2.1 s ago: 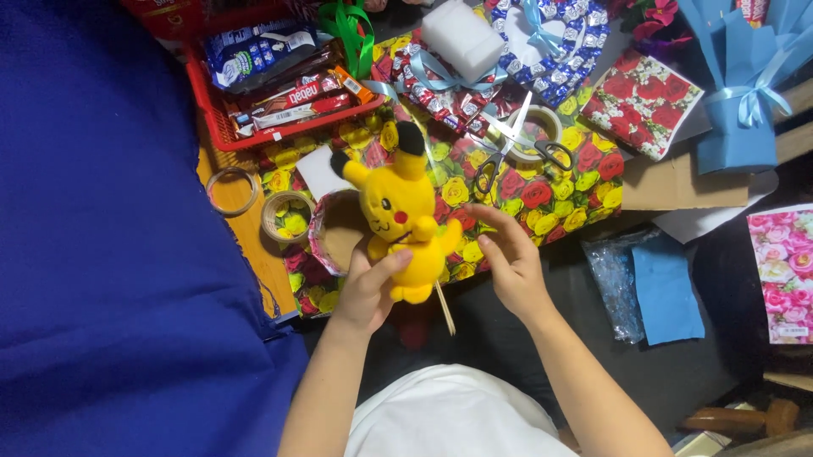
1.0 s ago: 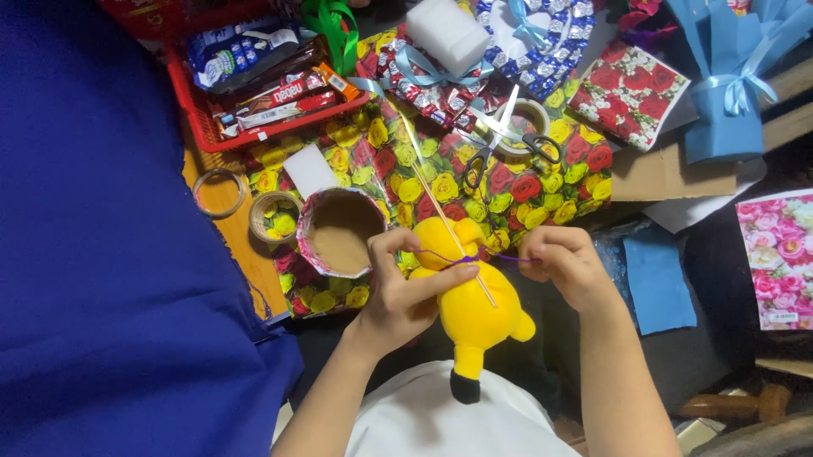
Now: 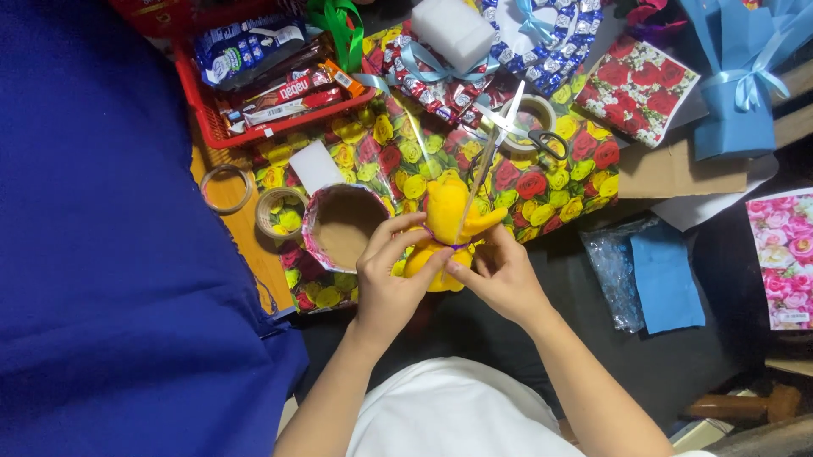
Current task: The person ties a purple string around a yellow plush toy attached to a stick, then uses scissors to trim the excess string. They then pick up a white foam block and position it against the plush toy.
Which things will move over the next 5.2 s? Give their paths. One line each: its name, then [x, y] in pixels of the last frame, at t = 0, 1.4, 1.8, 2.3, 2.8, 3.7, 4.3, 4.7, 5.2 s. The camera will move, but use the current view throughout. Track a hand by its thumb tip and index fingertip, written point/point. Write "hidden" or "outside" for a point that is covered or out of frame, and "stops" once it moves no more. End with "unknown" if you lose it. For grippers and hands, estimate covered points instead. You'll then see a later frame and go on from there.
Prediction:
yellow Pikachu plush toy with stick and purple string: [446, 232] [457, 260] [456, 312] [463, 255] [453, 239] [434, 239] [441, 228] stops
left hand: [451, 254]/[435, 233] [437, 239]/[432, 238] [470, 298]/[474, 289] [455, 259]/[461, 254] [447, 247]/[449, 237] [434, 260]/[432, 245] [441, 253]/[441, 241] stops
right hand: [451, 269]/[463, 235] [455, 260]/[458, 254] [480, 252]/[487, 267] [505, 262]/[491, 247] [468, 287]/[456, 272] [537, 245]/[529, 236] [441, 257]/[444, 240] [448, 241]/[442, 236] [458, 238]/[455, 242]

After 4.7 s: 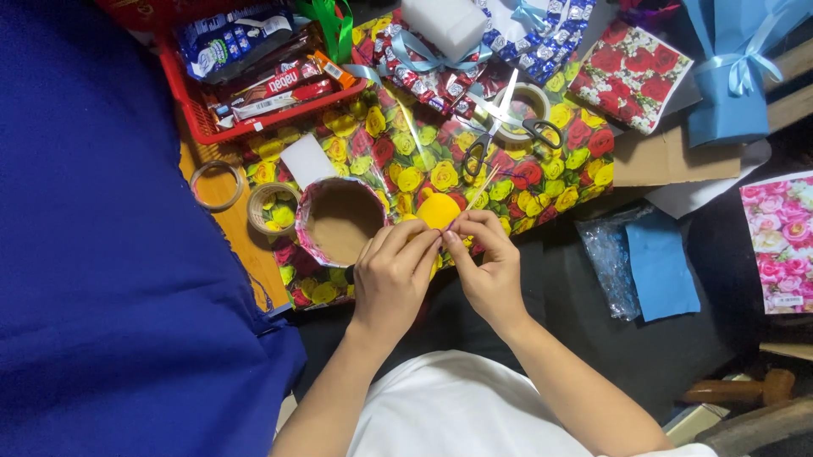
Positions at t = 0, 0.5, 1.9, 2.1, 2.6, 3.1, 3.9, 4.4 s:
left hand: [440, 243]/[440, 231] [437, 245]/[444, 232] [432, 239]/[433, 243] [434, 239]/[435, 242] [432, 241]/[441, 233] [454, 258]/[437, 239] [430, 227]/[424, 224] [408, 214]/[411, 211]
right hand: [447, 233]/[441, 227] [458, 230]/[454, 233] [448, 240]/[442, 229] [452, 242]/[441, 233] [455, 244]/[440, 243] [454, 240]/[442, 236] [463, 227]/[464, 198] [491, 236]/[483, 275]

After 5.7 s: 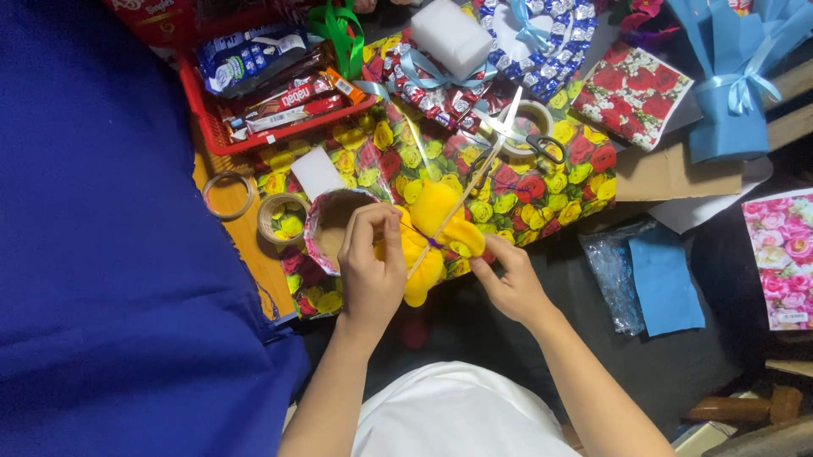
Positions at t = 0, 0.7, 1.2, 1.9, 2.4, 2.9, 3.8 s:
yellow Pikachu plush toy with stick and purple string: [429, 236] [449, 251] [442, 253] [422, 277] [414, 276] stops
left hand: [396, 216]/[399, 219] [453, 260]/[405, 195] [448, 262]/[427, 219] [435, 280]/[414, 245] [416, 274]/[402, 243] [416, 275]/[404, 250] [421, 290]/[401, 252]
right hand: [475, 255]/[463, 249] [455, 270]/[456, 256] [474, 257]/[470, 252] [448, 255]/[479, 268] [448, 251]/[468, 270] [463, 254]/[492, 269] [460, 250]/[487, 268]

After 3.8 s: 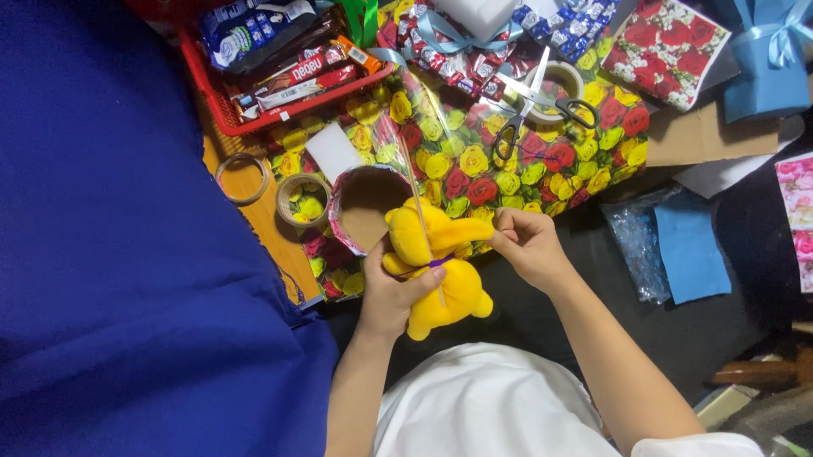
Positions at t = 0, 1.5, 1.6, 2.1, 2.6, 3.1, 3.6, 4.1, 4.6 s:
yellow Pikachu plush toy with stick and purple string: [434, 264] [446, 284] [437, 286] [392, 265] [389, 261] [391, 258] [331, 273] [468, 259] [457, 243]
black-handled scissors: [535, 99] [535, 99] [535, 99] [526, 101] [529, 102] [559, 115] [609, 89] [609, 96] [588, 119]
left hand: [447, 276]/[423, 237] [463, 299]/[443, 252] [452, 299]/[429, 250] [390, 266]/[372, 229] [377, 257]/[367, 227] [380, 252]/[371, 225] [301, 283]/[302, 254] [458, 273]/[465, 214] [477, 285]/[501, 237]
right hand: [484, 232]/[513, 251] [509, 183]/[496, 169] [538, 157]/[533, 140] [541, 125]/[553, 91] [559, 120]/[551, 99] [591, 135]/[581, 115] [628, 97]/[626, 94] [613, 110]/[610, 111] [590, 130]/[589, 132]

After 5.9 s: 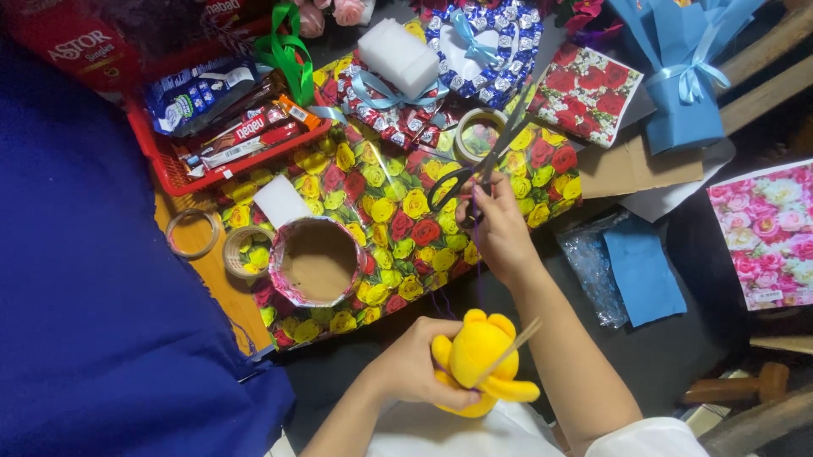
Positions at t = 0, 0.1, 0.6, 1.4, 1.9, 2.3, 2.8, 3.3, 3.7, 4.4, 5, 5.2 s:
yellow Pikachu plush toy with stick and purple string: [480, 363] [481, 372] [342, 308] [383, 278] [375, 279] [362, 286] [366, 279] [360, 273] [362, 281] [361, 280] [349, 266] [346, 255]
black-handled scissors: [484, 169] [477, 167] [525, 177] [495, 209] [452, 231] [536, 180] [553, 203] [466, 315] [444, 318] [424, 301] [433, 291] [446, 286]
left hand: [471, 398]/[481, 358] [466, 413]/[479, 370] [412, 369]/[403, 297] [390, 289]/[384, 253] [389, 293]/[380, 259] [358, 287]/[353, 260] [359, 274]/[347, 232] [358, 269]/[342, 225] [366, 273]/[347, 228] [363, 274]/[343, 231] [368, 262]/[324, 220] [373, 256]/[315, 215]
right hand: [478, 190]/[476, 179] [472, 195]/[473, 179] [502, 193]/[517, 187] [481, 226]/[472, 205] [420, 270]/[424, 239] [489, 216]/[502, 187] [543, 244]/[532, 190] [525, 340]/[450, 330] [500, 322]/[431, 336] [457, 301]/[407, 313] [457, 302]/[414, 299] [470, 302]/[424, 296]

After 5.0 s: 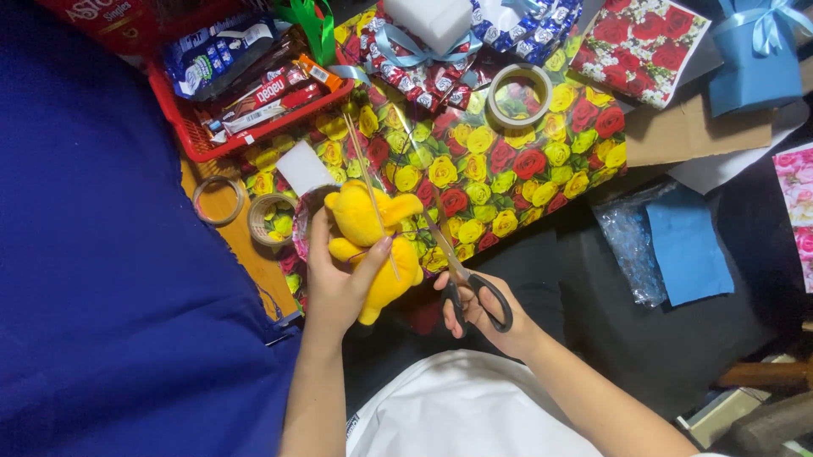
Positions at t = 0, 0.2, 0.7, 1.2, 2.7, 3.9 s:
yellow Pikachu plush toy with stick and purple string: [372, 245] [369, 233] [372, 201] [360, 189] [380, 215] [373, 210]
black-handled scissors: [459, 273] [473, 268] [478, 276] [519, 320] [453, 274] [459, 261]
left hand: [393, 242]/[347, 197] [397, 235]/[339, 191] [409, 224]/[350, 175] [394, 211]/[344, 165] [417, 242]/[353, 190] [412, 232]/[348, 182]
right hand: [484, 285]/[438, 280] [499, 286]/[449, 277] [491, 291]/[459, 279] [590, 332]/[500, 343] [485, 296]/[427, 290] [477, 265]/[432, 263]

